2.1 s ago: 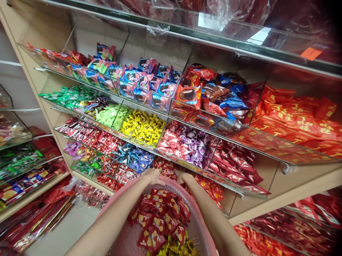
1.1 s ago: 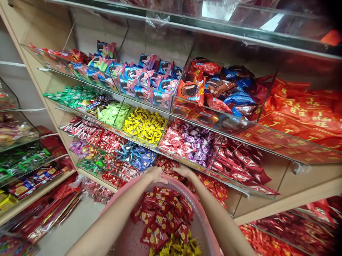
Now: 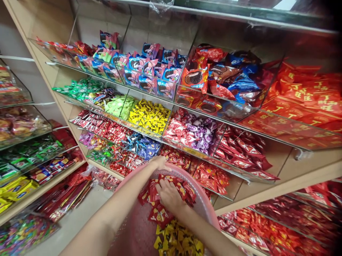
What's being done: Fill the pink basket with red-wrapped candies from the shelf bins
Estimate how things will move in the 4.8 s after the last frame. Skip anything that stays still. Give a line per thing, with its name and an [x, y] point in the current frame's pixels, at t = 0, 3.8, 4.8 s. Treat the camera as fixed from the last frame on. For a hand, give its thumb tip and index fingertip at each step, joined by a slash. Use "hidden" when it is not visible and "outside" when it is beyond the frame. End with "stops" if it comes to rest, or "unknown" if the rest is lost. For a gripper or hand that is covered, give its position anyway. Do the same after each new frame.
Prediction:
pink plastic basket: [163, 219] [165, 207] [164, 209]
left hand: [173, 171]/[164, 167] [173, 158]/[165, 165] [173, 159]/[164, 166]
right hand: [161, 192]/[158, 189] [182, 156]/[182, 153] unknown

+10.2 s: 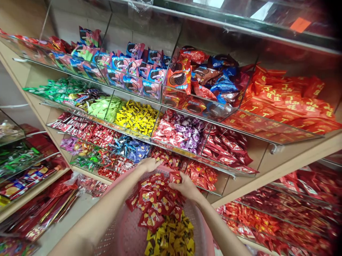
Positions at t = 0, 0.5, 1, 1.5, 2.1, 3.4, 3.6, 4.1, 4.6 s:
pink plastic basket: [155, 219] [154, 221] [153, 225] [154, 228] [152, 227] [150, 225] [149, 225] [149, 224] [150, 221]
red-wrapped candy packet: [175, 178] [185, 183] [190, 187] [187, 192] hidden hidden hidden hidden hidden
right hand: [170, 183]/[171, 176] [181, 188]/[181, 186] [187, 190]/[186, 182] [183, 196]/[184, 184] [170, 211]/[165, 196] [162, 178]/[157, 171] [172, 175]/[170, 169] [165, 178]/[163, 172] [166, 180]/[166, 170]

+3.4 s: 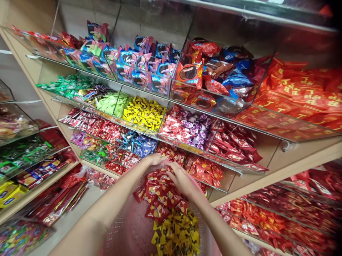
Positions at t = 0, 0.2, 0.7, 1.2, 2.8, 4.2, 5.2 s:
pink plastic basket: [156, 216] [156, 216] [156, 215] [156, 213] [140, 211] [141, 216] [142, 226]
right hand: [168, 173]/[164, 166] [179, 169]/[176, 164] [171, 173]/[169, 167] [173, 174]/[172, 165] unknown

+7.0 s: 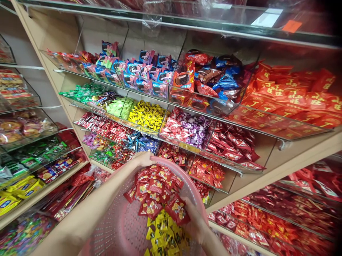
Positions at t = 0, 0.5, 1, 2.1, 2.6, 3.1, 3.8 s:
pink plastic basket: [145, 215] [146, 215] [146, 215] [146, 215] [146, 215] [146, 216] [153, 225]
red-wrapped candy packet: [177, 210] [174, 221] [182, 208] [192, 208] [184, 178] hidden hidden
left hand: [156, 162]/[152, 161] [157, 162]/[153, 161] [157, 162]/[152, 161] [155, 162]/[151, 161] [155, 162]/[150, 161] [156, 162]/[150, 162] [166, 167]/[159, 166]
right hand: [178, 195]/[173, 196] [174, 210]/[173, 211] [180, 197]/[181, 197] [191, 198]/[189, 197] [181, 179]/[181, 174] [173, 178]/[170, 168] [182, 160]/[180, 168]

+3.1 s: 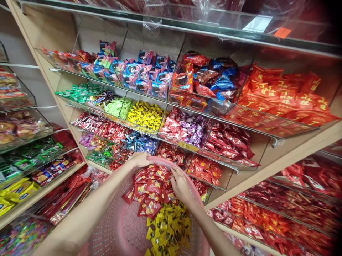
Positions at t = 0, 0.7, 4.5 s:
pink plastic basket: [146, 215] [154, 223] [166, 205]
left hand: [156, 161]/[149, 162] [165, 166]/[159, 165] [174, 167]/[164, 164]
right hand: [172, 176]/[170, 167] [181, 159]/[179, 167] unknown

